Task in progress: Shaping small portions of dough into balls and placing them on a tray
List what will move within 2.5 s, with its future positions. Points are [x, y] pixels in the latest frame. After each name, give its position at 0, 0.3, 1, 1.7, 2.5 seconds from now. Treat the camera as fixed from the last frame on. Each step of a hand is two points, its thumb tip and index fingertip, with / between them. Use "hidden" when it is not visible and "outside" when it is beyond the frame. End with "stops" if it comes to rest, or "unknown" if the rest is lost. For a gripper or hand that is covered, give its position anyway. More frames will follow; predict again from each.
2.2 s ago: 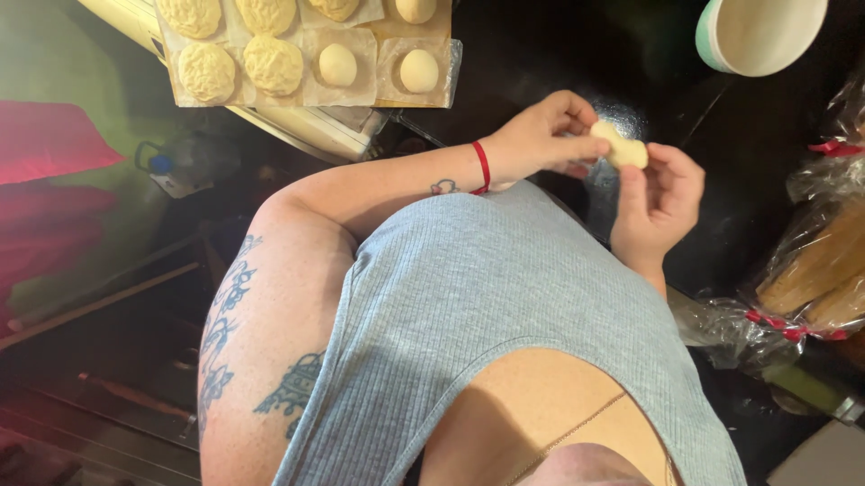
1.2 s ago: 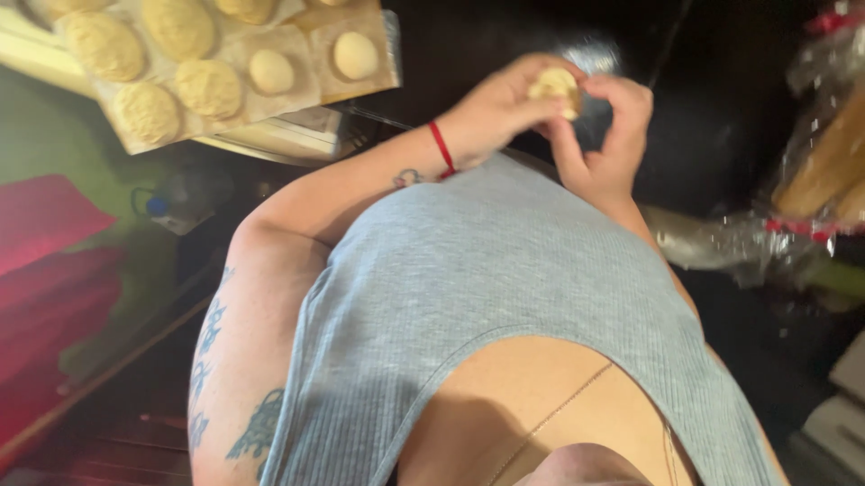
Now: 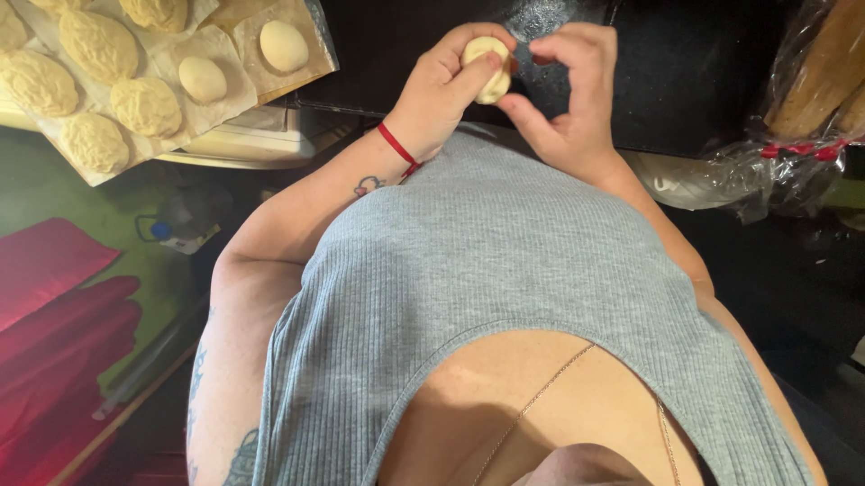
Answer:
small pale dough portion: [487, 69] [487, 71] [483, 86] [495, 100] [462, 79]
left hand: [499, 56]/[514, 47] [493, 56]/[509, 38] [494, 68]/[522, 48] [507, 62]/[528, 78] [455, 47]/[501, 39]
right hand: [500, 95]/[536, 44] [496, 94]/[506, 62] [499, 103]/[499, 79] [513, 92]/[513, 75] [470, 92]/[450, 78]

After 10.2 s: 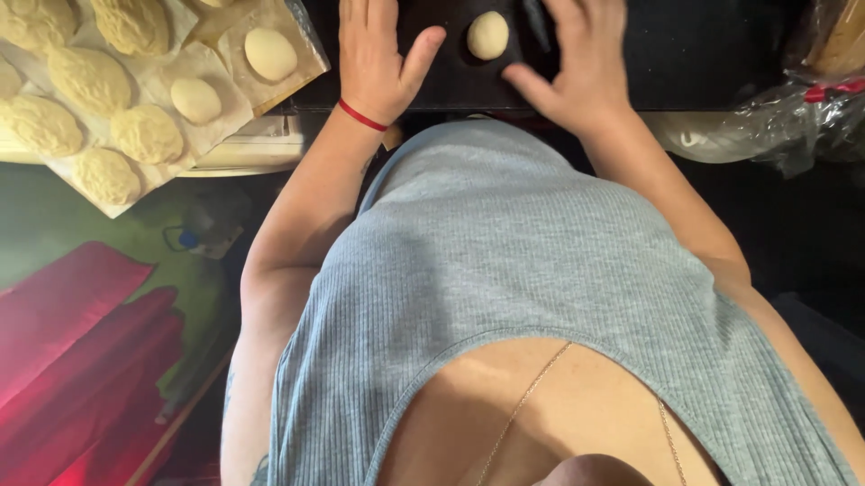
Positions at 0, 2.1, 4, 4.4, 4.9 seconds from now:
small pale dough portion: [131, 23] [131, 23] outside [410, 36] [552, 30]
left hand: [440, 32]/outside [229, 88]/[208, 79] [290, 1]/[254, 29] [439, 28]/[432, 28] [527, 16]/[522, 3]
right hand: [504, 69]/outside [590, 38]/[591, 15] outside [471, 19]/outside [556, 52]/[575, 16]

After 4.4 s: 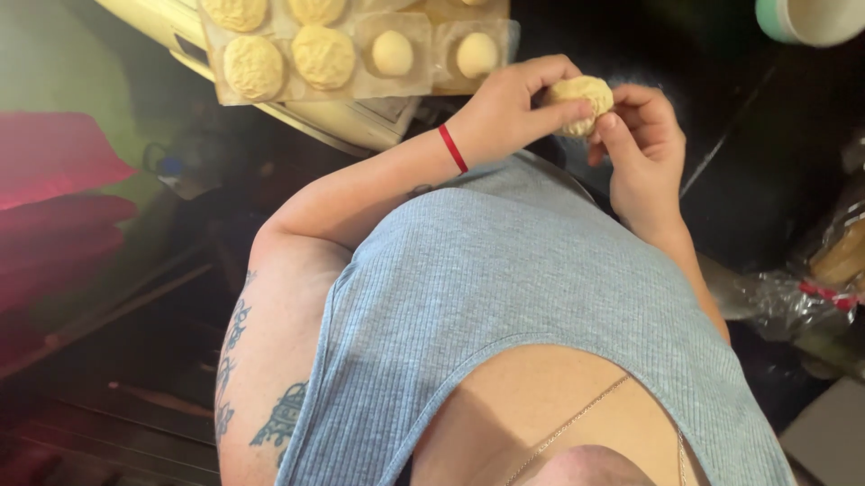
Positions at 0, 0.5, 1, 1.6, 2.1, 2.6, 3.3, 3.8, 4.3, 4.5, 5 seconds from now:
small pale dough portion: [578, 103] [636, 144] [634, 168] [641, 174] [664, 156] [632, 152] [620, 152] [657, 151] [632, 153] [631, 150] [637, 162]
left hand: [587, 109]/[578, 106] [635, 134]/[634, 124] [648, 176]/[682, 156] [653, 180]/[683, 163] [669, 164]/[648, 147] [655, 166]/[678, 151] [638, 159]/[659, 140] [667, 155]/[648, 136] [651, 158]/[688, 147] [657, 153]/[677, 123] [659, 157]/[683, 138]
right hand: [604, 115]/[610, 98] [644, 168]/[672, 150] [633, 212]/[685, 184] [661, 206]/[705, 181] [690, 181]/[712, 164] [646, 179]/[707, 159] [650, 179]/[689, 145] [689, 175]/[697, 156] [646, 181]/[698, 159] [650, 179]/[677, 157] [660, 188]/[682, 157]

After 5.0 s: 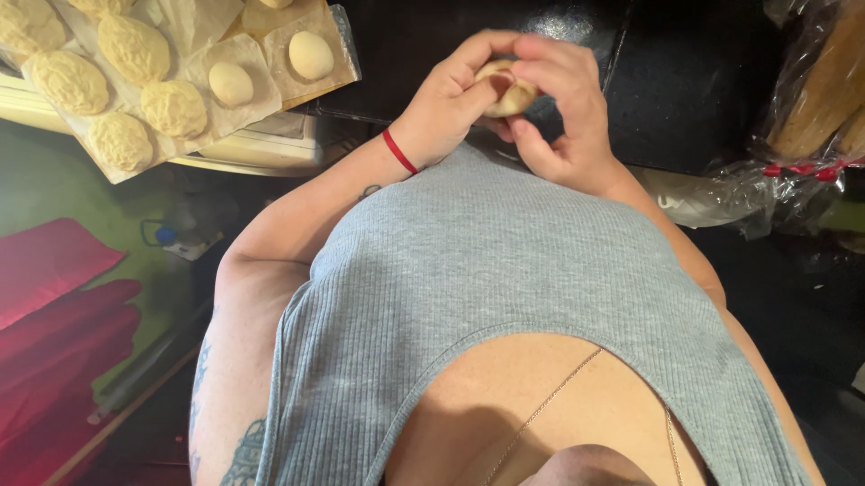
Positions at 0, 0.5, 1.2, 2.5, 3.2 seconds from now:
small pale dough portion: [504, 89] [520, 56] [495, 81] [489, 103] [507, 82]
left hand: [510, 77]/[531, 46] [513, 67]/[514, 33] [502, 73]/[521, 39] [501, 53]/[514, 93] [515, 45]/[556, 44]
right hand: [514, 112]/[517, 71] [533, 88]/[547, 57] [514, 105]/[522, 74] [501, 97]/[500, 78] [514, 106]/[499, 58]

